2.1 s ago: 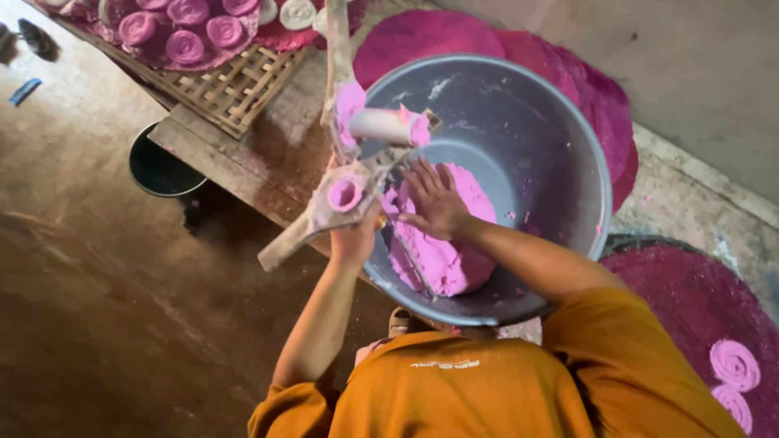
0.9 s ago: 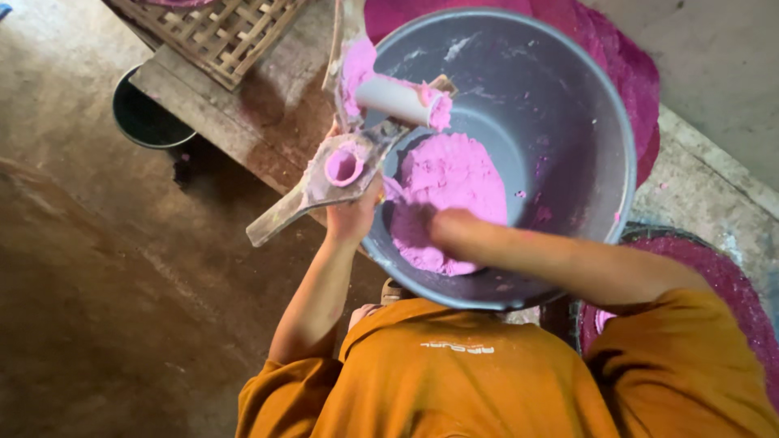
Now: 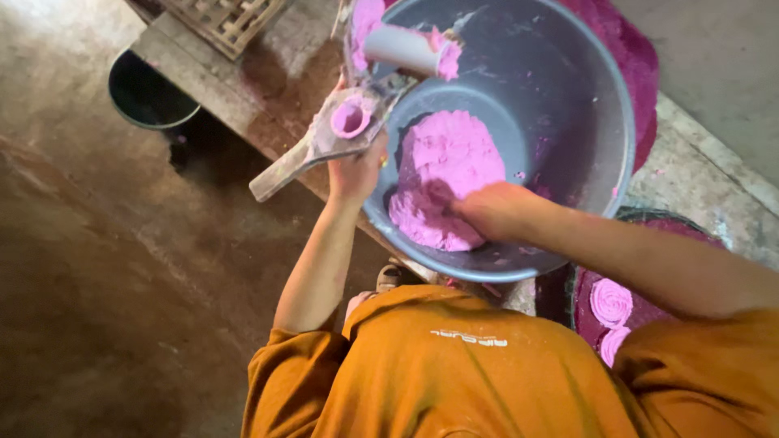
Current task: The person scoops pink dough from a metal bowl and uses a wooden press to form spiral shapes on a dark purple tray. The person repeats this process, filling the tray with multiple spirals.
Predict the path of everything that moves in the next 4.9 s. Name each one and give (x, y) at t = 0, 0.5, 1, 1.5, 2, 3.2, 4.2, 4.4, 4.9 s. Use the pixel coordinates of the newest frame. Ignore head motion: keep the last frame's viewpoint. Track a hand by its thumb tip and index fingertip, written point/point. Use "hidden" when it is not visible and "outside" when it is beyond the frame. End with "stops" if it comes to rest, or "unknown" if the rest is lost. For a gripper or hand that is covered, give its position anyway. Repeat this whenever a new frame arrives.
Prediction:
wooden dough press with brass nozzle: (353, 107) (458, 167) (434, 155) (429, 149) (415, 135) (450, 88) (701, 311) (697, 359) outside
dough knife: (444, 209) (581, 176) (564, 210) (529, 197) (545, 182) (529, 133) (452, 196) (441, 206) (441, 206)
left hand: (383, 130)/(360, 96) (473, 197)/(473, 117) (459, 181)/(458, 141) (448, 165)/(440, 103) (438, 141)/(443, 99) (474, 107)/(466, 69) (633, 327)/(658, 290) (643, 352)/(648, 322) (745, 365)/(737, 341)
right hand: (470, 224)/(463, 222) (609, 185)/(590, 167) (647, 243)/(619, 218) (593, 230)/(585, 213) (605, 221)/(592, 197) (535, 164)/(536, 132) outside outside outside

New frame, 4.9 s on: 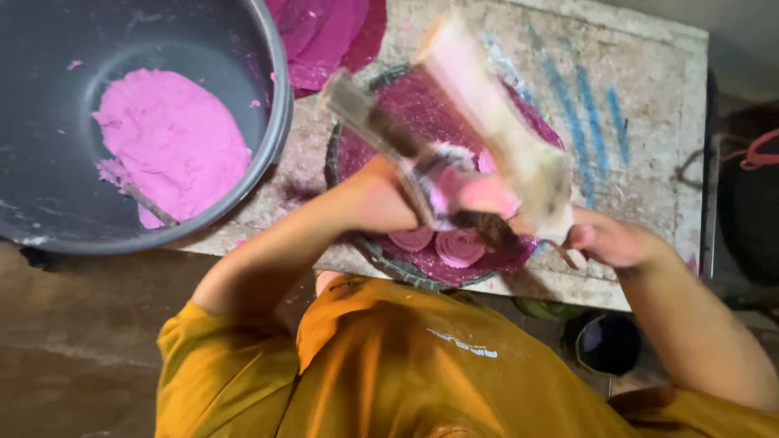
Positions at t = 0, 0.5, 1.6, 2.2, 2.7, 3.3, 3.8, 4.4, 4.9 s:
wooden dough press with brass nozzle: (469, 176) (532, 201) (517, 189) (526, 184) (513, 182) (571, 189) (643, 148) (512, 178) (487, 160)
left hand: (455, 215)/(460, 188) (465, 123)/(497, 104) (442, 84)/(466, 90) (452, 79)/(476, 84) (440, 73)/(466, 82) (486, 160)/(506, 155) (469, 190)/(489, 176) (416, 45)/(495, 53) (425, 70)/(440, 81)
right hand: (571, 237)/(502, 186) (605, 243)/(559, 246) (578, 225)/(544, 259) (583, 220)/(554, 259) (571, 219)/(538, 255) (637, 237)/(580, 232) (684, 204)/(609, 191) (556, 215)/(509, 236) (525, 198)/(515, 232)

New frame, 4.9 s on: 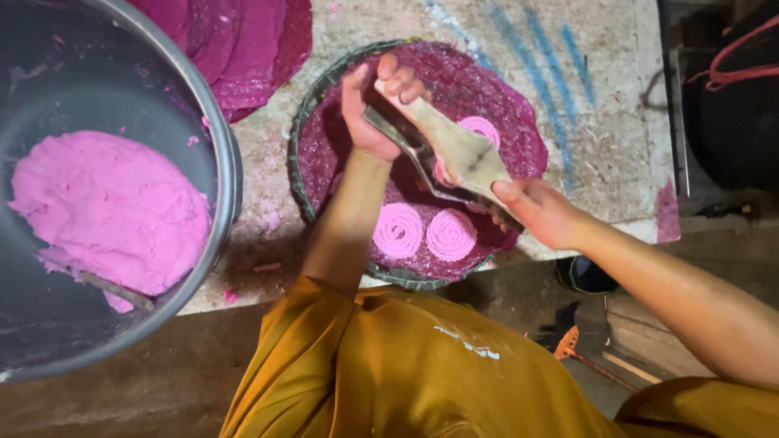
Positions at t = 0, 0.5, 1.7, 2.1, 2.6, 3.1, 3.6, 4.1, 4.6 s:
wooden dough press with brass nozzle: (453, 152) (469, 156) (492, 143) (450, 138) (522, 166) (564, 163) (604, 185) (608, 185) (611, 184)
left hand: (365, 68)/(384, 78) (358, 70)/(382, 81) (383, 58)/(411, 66) (333, 34)/(368, 46) (438, 105)/(466, 89) (475, 193)/(478, 187) (452, 144)/(454, 134) (447, 143)/(447, 134) (230, 76)/(244, 55)
right hand: (501, 184)/(497, 216) (524, 186)/(525, 222) (544, 172)/(539, 203) (501, 167)/(498, 203) (586, 208)/(552, 226) (613, 226)/(557, 209) (619, 244)/(564, 221) stops

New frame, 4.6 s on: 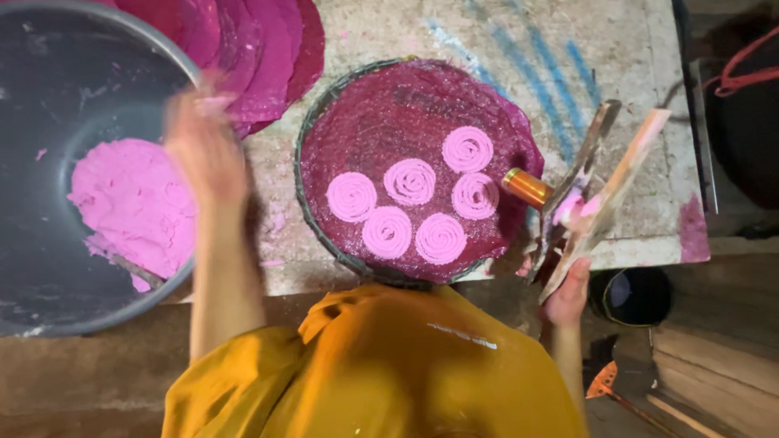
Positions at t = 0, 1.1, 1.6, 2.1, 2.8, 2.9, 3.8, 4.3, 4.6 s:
wooden dough press with brass nozzle: (584, 204) (558, 152) (434, 169) (535, 183) (383, 190) (373, 185) (349, 186) (346, 178) (381, 189)
round tray with dark purple mesh liner: (417, 170) (408, 182) (402, 175) (422, 165) (381, 171) stops
left hand: (207, 101)/(222, 84) (330, 243)/(295, 215) (362, 157)/(327, 117) (345, 201)/(347, 174) (272, 120)/(302, 136) (261, 127)/(289, 146) (231, 128)/(267, 145) (229, 117)/(263, 132) (272, 129)/(299, 149)
right hand: (591, 261)/(545, 241) (576, 216)/(516, 206) (490, 216)/(453, 215) (568, 247)/(511, 228) (440, 201)/(443, 239) (422, 200)/(435, 222) (401, 200)/(412, 216) (394, 193)/(403, 197) (430, 200)/(445, 220)

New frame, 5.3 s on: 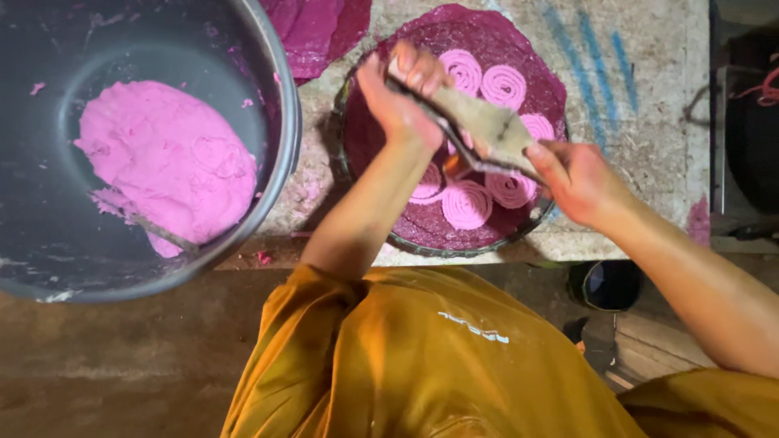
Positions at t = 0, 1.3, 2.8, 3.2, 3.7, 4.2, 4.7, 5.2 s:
wooden dough press with brass nozzle: (481, 131) (464, 80) (573, 159) (479, 197) outside outside outside outside
dough knife: (164, 234) (164, 234) (164, 234) (164, 234) (164, 234) (142, 230) (120, 227) (82, 188)
round tray with dark purple mesh liner: (453, 131) (453, 131) (447, 135) (437, 142) stops
left hand: (374, 53)/(403, 74) outside (391, 223)/(404, 200) (422, 249)/(427, 214) (264, 426)/(289, 384) outside outside outside
right hand: (533, 150)/(528, 163) (515, 117)/(516, 138) (599, 226)/(561, 206) (523, 262)/(521, 220) outside/(332, 396) outside (81, 263)/(88, 242) (77, 205)/(89, 201)

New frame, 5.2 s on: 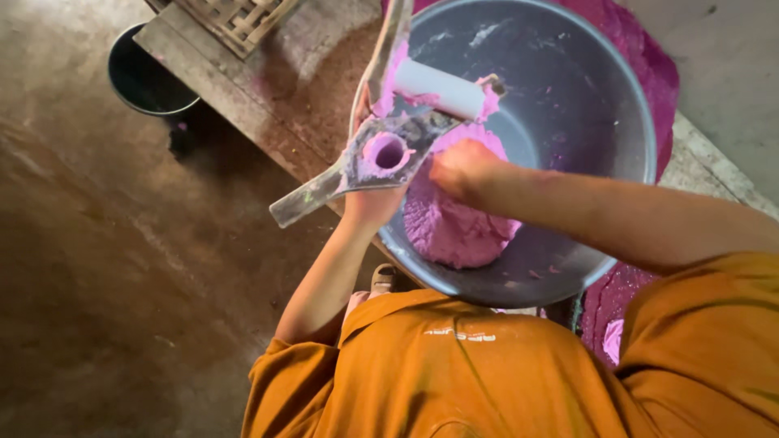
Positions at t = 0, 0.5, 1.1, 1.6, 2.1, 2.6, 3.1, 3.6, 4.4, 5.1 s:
wooden dough press with brass nozzle: (387, 134) (403, 124) (494, 196) (497, 186) (490, 186) (452, 127) (459, 93) (586, 187) (773, 416) outside
dough knife: (428, 164) (504, 248) (572, 213) (577, 221) (570, 231) (514, 179) (503, 191) (494, 173) (481, 146) (481, 146)
round tray with dark purple mesh liner: (615, 310) (615, 310) (615, 310) (615, 310) (615, 310) (615, 310) (615, 310) (615, 310) (615, 310) (631, 308)
left hand: (417, 153)/(392, 123) (434, 143)/(409, 94) (528, 234)/(518, 166) (518, 220)/(536, 189) (516, 222)/(509, 157) (482, 145)/(460, 97) (482, 123)/(460, 61) (526, 253)/(540, 233) (730, 431)/(752, 411) (598, 265)/(590, 233)
right hand: (452, 183)/(456, 185) (545, 254)/(529, 249) (560, 239)/(564, 229) (560, 241)/(570, 228) (559, 241)/(568, 227) (535, 217)/(532, 179) (523, 209)/(527, 185) (720, 251)/(747, 151) outside outside

